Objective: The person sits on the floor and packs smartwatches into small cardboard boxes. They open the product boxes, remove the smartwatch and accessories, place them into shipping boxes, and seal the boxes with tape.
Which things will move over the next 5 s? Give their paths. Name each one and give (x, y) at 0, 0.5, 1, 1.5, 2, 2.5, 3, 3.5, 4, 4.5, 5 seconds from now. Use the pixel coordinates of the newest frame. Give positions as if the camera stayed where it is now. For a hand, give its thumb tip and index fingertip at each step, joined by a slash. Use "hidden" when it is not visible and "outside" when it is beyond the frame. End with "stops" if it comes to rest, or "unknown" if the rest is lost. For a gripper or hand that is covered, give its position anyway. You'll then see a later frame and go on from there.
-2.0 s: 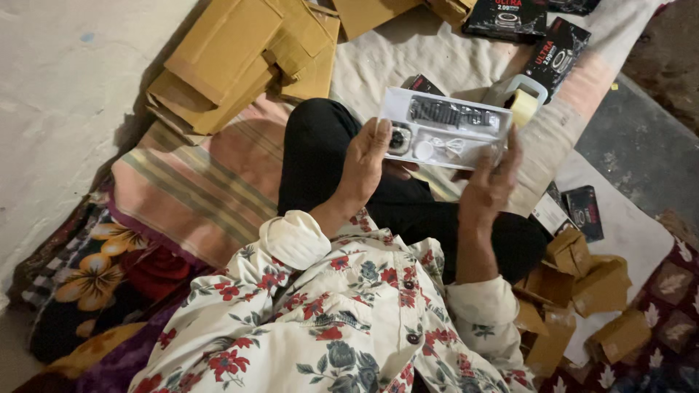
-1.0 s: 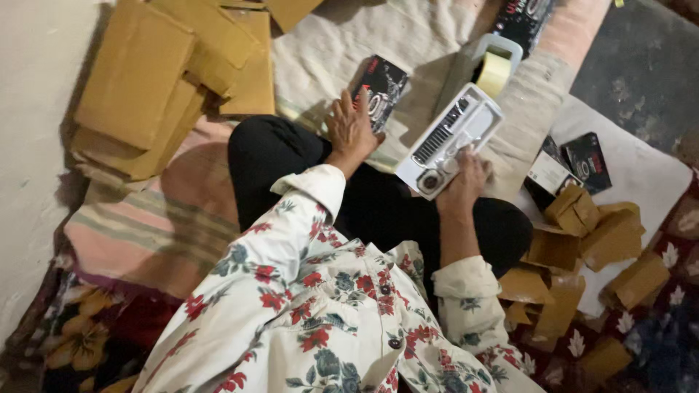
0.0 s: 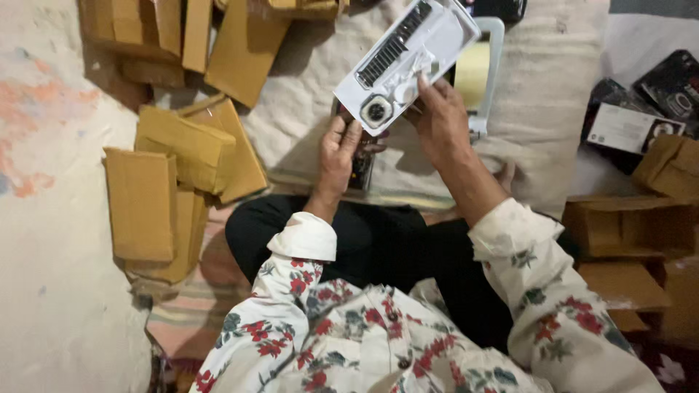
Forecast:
white tray with smartwatch and accessories: (406, 63) (401, 71) (382, 74) (387, 71) (368, 77) (376, 82) (373, 85) (379, 88) (371, 90) (417, 64) (427, 83)
black ULTRA smartwatch box lid: (358, 158) (358, 158) (358, 158) (358, 158) (358, 158) (358, 158) (358, 158) (358, 158) (358, 158) (353, 146) (335, 94)
left hand: (358, 124)/(369, 114) (333, 77)/(340, 66) (315, 77)/(325, 73) (317, 80)/(325, 70) (306, 78)/(312, 65) (315, 83)/(324, 73) (305, 79)/(317, 83) (316, 82)/(323, 91) (311, 82)/(325, 87) (347, 101)/(330, 108) (337, 109)/(320, 50)
right hand: (425, 85)/(414, 79) (395, 102)/(391, 97) (379, 109)/(380, 100) (384, 109)/(383, 101) (446, 82)/(423, 91) (462, 79)/(438, 66) (458, 76)/(430, 78) (456, 79)/(435, 73) (447, 64)/(421, 67) (462, 67)/(458, 66) (472, 66)/(465, 63)

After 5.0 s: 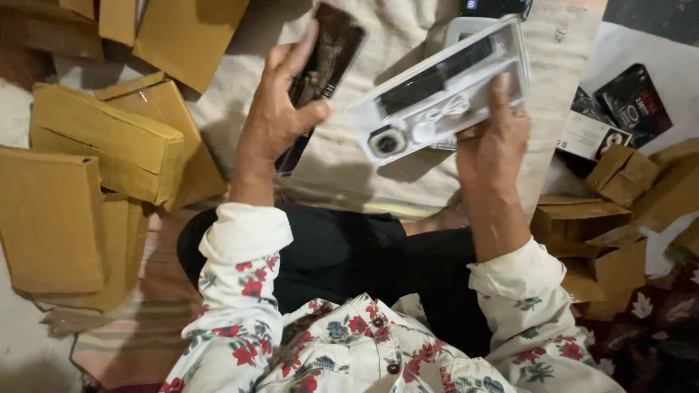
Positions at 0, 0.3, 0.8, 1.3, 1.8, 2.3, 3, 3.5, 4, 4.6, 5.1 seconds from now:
white tray with smartwatch and accessories: (442, 91) (433, 127) hidden hidden hidden hidden hidden hidden hidden hidden hidden
black ULTRA smartwatch box lid: (320, 85) (416, 78) (410, 106) (358, 99) (359, 85) (391, 72) (377, 67) (376, 81) stops
small brown cardboard shipping box: (49, 16) (49, 16) (49, 16) (49, 16) (49, 16) (49, 16) (49, 16) outside (176, 63) (286, 102) (308, 99)
left hand: (330, 114)/(310, 31) (413, 130)/(421, 23) (412, 154)/(464, 71) (365, 161)/(327, 92) (317, 102)/(316, 116) (176, 28)/(161, 12) (346, 102)/(350, 105) outside (249, 142)/(253, 156) (294, 143)/(275, 129) (277, 104)/(255, 77)
right hand: (503, 83)/(490, 74) (467, 96)/(460, 81) (476, 98)/(458, 74) (388, 120)/(367, 113) (360, 140)/(355, 138) (386, 122)/(397, 111) (390, 111)/(386, 110) (386, 110)/(383, 115) (386, 118)/(392, 115) (384, 117)/(390, 112) (385, 119)/(392, 124)

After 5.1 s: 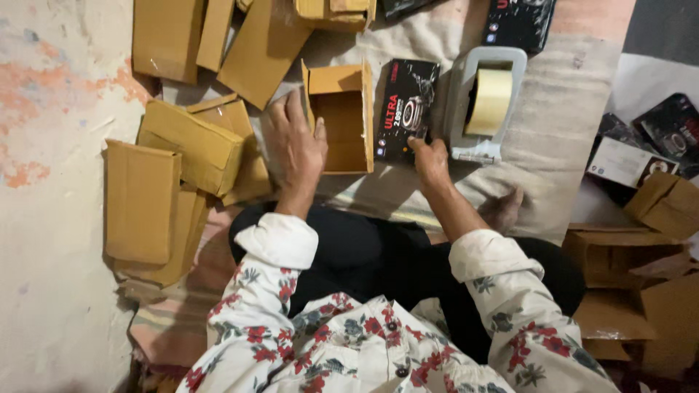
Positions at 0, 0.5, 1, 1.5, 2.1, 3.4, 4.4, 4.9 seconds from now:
black ULTRA smartwatch box lid: (407, 110) (403, 106) (403, 106) (403, 106) (403, 106) (360, 146) (357, 136) (368, 127)
small brown cardboard shipping box: (339, 118) (332, 115) (334, 122) (334, 122) (334, 135) (357, 126) (375, 133) (383, 123)
left hand: (314, 123)/(298, 101) (362, 140)/(349, 95) (329, 100)/(323, 64) (316, 68)/(311, 60) (336, 173)/(320, 84) (312, 127)/(317, 80) (339, 124)/(343, 75) (345, 128)/(353, 77)
right hand: (412, 142)/(420, 147) (372, 150)/(410, 115) (393, 152)/(399, 140) (358, 172)/(374, 161) (355, 198)/(373, 133) (393, 144)/(392, 153) (383, 144)/(391, 146) (393, 139)/(400, 145)

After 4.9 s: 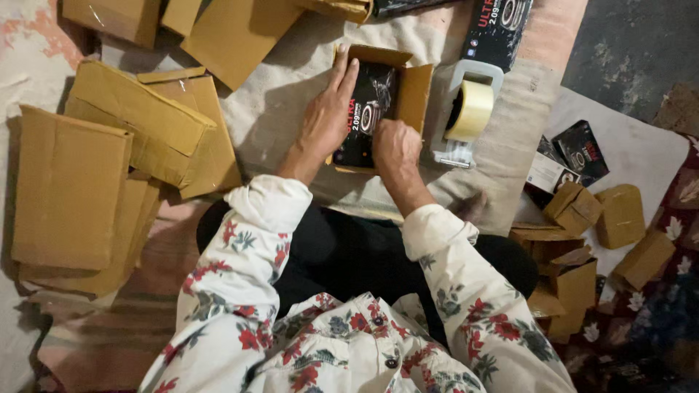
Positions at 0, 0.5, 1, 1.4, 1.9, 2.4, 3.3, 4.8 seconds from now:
small brown cardboard shipping box: (375, 112) (369, 115) (366, 117) (365, 114) (378, 115) (370, 107) (360, 116) (363, 109)
strip of clear tape: hidden hidden hidden hidden hidden hidden (434, 168) (356, 104)
left hand: (334, 112)/(352, 60) (321, 103)/(346, 50) (336, 106)/(349, 91) (352, 117)/(380, 61) (386, 116)/(380, 74) (423, 173)/(388, 93) (433, 165)/(384, 96) (333, 133)/(317, 102)
right hand: (377, 129)/(382, 136) (386, 164)/(409, 130) (378, 160)/(400, 123) (370, 161)/(406, 116) (373, 170)/(393, 122) (473, 163)/(489, 154) (438, 176)/(428, 185) (359, 112)/(361, 124)

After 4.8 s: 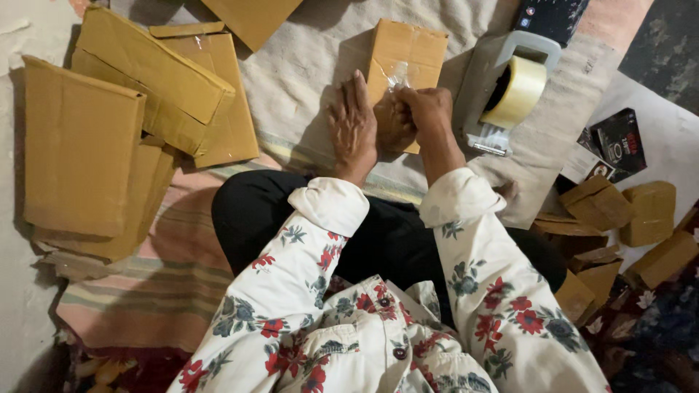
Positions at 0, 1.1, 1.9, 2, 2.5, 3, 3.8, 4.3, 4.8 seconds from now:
small brown cardboard shipping box: (404, 85) (419, 96) (433, 97) (439, 100) (440, 98) (441, 99) (436, 135) (412, 173) (402, 181)
strip of clear tape: (398, 79) (426, 92) hidden hidden hidden hidden hidden (410, 175) (397, 187)
left hand: (368, 109)/(356, 72) (417, 97)/(420, 57) (456, 67)/(432, 9) (454, 88)/(430, 31) (452, 91)/(448, 33) (440, 115)/(433, 52) (413, 153)/(373, 89) (386, 181)/(353, 143) (391, 184)/(363, 154)
right hand: (399, 87)/(400, 101) (405, 202)/(408, 217) (365, 193)/(374, 191) (368, 189)/(375, 187) (368, 193)/(373, 190) (360, 195)/(363, 189) (412, 156)/(404, 144) (405, 179)/(399, 152) (399, 196)/(396, 171)

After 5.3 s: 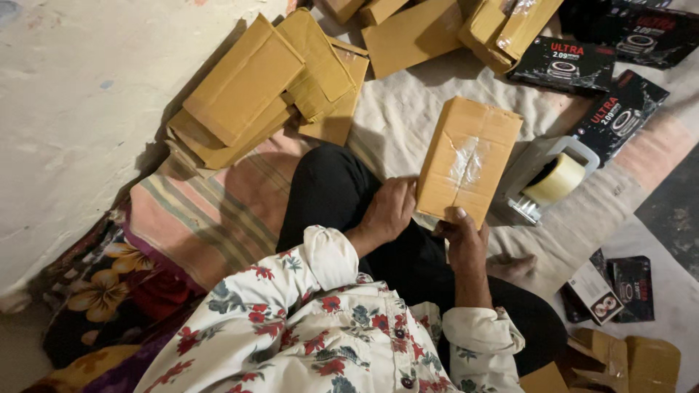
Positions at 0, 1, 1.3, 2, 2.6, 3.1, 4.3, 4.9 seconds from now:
small brown cardboard shipping box: (467, 162) (465, 148) (614, 167) (631, 266) (644, 347) stops
strip of clear tape: (465, 163) (462, 147) (617, 171) (636, 269) (652, 350) stops
left hand: (416, 190)/(419, 181) (435, 253)/(419, 238) (434, 254)/(421, 236) (436, 251)/(423, 232) (429, 250)/(417, 232) (428, 250)/(418, 232) (428, 249)/(423, 231) (429, 249)/(426, 230)
right hand: (463, 212)/(457, 205) (456, 202)/(453, 192) (591, 227)/(573, 224) (634, 269)/(608, 259) (413, 209)/(415, 201) (419, 207)/(422, 197) stops

